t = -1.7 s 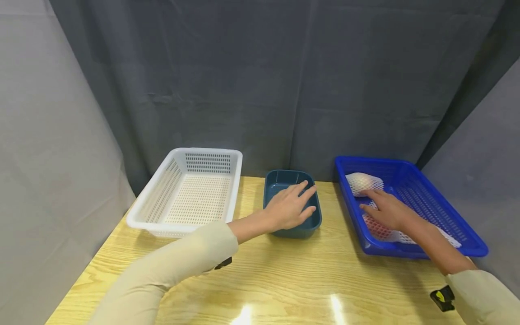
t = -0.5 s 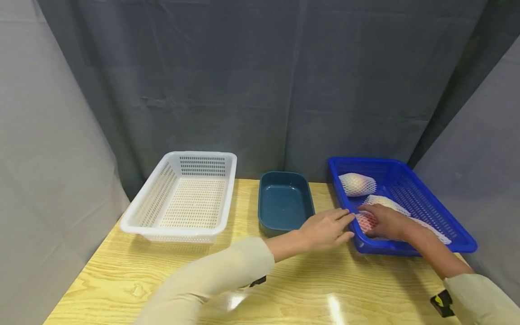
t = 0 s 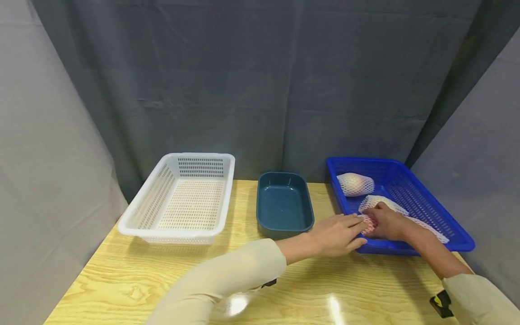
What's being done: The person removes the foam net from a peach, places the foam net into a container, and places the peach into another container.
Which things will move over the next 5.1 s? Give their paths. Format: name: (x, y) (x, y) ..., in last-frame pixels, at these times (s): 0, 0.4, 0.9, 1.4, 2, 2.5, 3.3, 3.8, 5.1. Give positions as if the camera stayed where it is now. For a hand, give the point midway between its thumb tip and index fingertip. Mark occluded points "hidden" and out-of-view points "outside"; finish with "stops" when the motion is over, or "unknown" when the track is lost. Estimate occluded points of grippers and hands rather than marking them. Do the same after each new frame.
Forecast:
red and yellow peach: (370, 224) (370, 224) (371, 223) (372, 218) (374, 212) (376, 208) (382, 202) (381, 200) (357, 199)
white foam net: (368, 224) (369, 223) (369, 223) (370, 218) (371, 213) (374, 210) (378, 204) (378, 203) (353, 200)
left hand: (371, 232) (374, 236) (374, 237) (374, 237) (375, 238) (375, 238) (375, 237) (375, 236) (334, 216)

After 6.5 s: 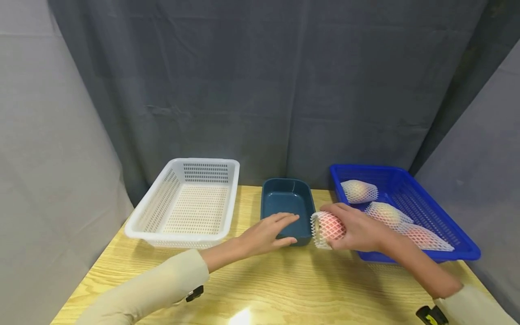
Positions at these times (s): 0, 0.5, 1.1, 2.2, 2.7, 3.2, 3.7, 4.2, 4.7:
red and yellow peach: (330, 227) (321, 238) (312, 249) (298, 265) (296, 264) stops
white foam net: (327, 229) (318, 240) (308, 251) (295, 266) stops
left hand: (304, 227) (300, 234) (295, 242) (288, 252) (285, 254) (286, 255) (279, 255) (262, 253) (252, 256)
right hand: (329, 224) (321, 233) (312, 244) (298, 260) (295, 259) (294, 256) (299, 254) (311, 257) (319, 258)

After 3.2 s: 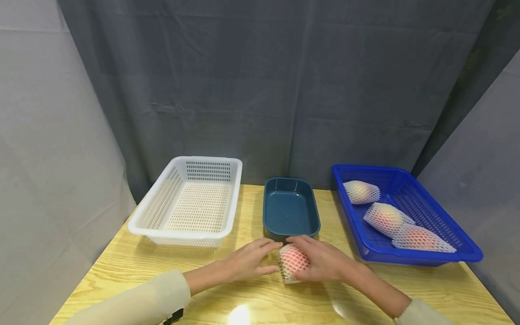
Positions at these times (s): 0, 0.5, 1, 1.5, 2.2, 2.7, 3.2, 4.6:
red and yellow peach: (294, 262) (293, 261) (294, 261) (294, 261) (294, 261) (293, 261) (293, 268) (291, 246)
white foam net: (292, 263) (293, 262) (294, 262) (294, 262) (294, 262) (292, 262) (292, 268) (289, 246)
left hand: (288, 253) (280, 253) (264, 251) (253, 254) (260, 256) (271, 256) (277, 251) (282, 243)
right hand: (296, 255) (301, 253) (313, 256) (320, 258) (311, 255) (298, 260) (295, 263) (294, 245)

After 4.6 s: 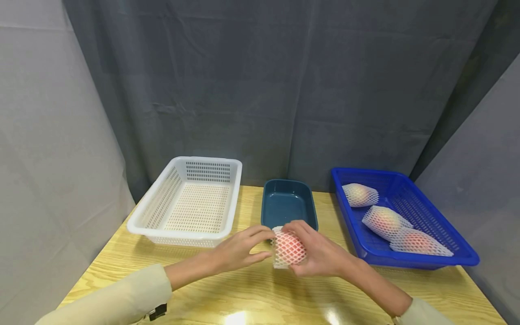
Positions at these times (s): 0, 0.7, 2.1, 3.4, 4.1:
red and yellow peach: (290, 247) (287, 241) (266, 228) (233, 213) (223, 207)
white foam net: (288, 247) (287, 241) (291, 220) (283, 219) (281, 225)
left hand: (281, 244) (286, 241) (272, 230) (240, 214) (230, 207)
right hand: (293, 246) (292, 239) (300, 216) (293, 217) (287, 226)

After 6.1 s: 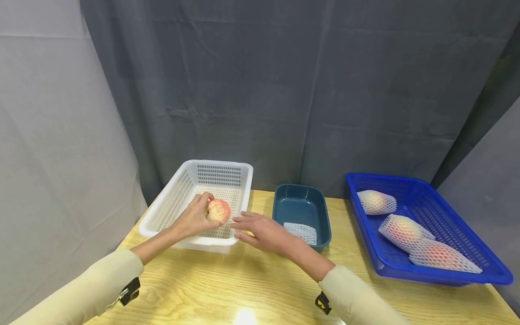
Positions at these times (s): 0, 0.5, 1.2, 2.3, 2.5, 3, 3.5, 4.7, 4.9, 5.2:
red and yellow peach: (218, 212) (217, 216) (219, 222) (226, 224) (226, 224) (224, 225) stops
left hand: (227, 211) (227, 214) (230, 222) (239, 224) (239, 224) (238, 226) (238, 222) (261, 193) (267, 193) (278, 197)
right hand: (242, 229) (238, 230) (237, 232) (237, 234) (237, 233) (237, 233) (237, 232) (270, 209) (277, 209) (293, 211)

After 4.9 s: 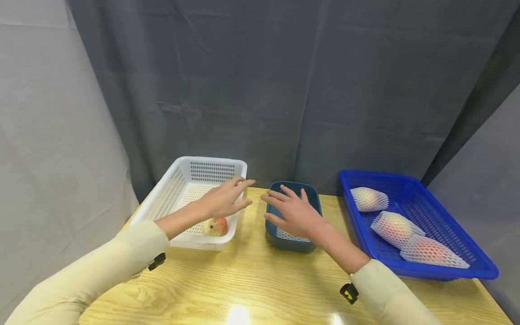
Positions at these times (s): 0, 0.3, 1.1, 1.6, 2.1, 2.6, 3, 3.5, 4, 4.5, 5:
left hand: (261, 191) (273, 195) (302, 206) (322, 212) (342, 220) (352, 226) (363, 231) (373, 234) (385, 240) (391, 247) (397, 255)
right hand: (271, 206) (287, 209) (318, 209) (329, 209) (341, 214) (350, 217) (357, 218) (369, 217) (377, 220) (385, 224) (394, 227)

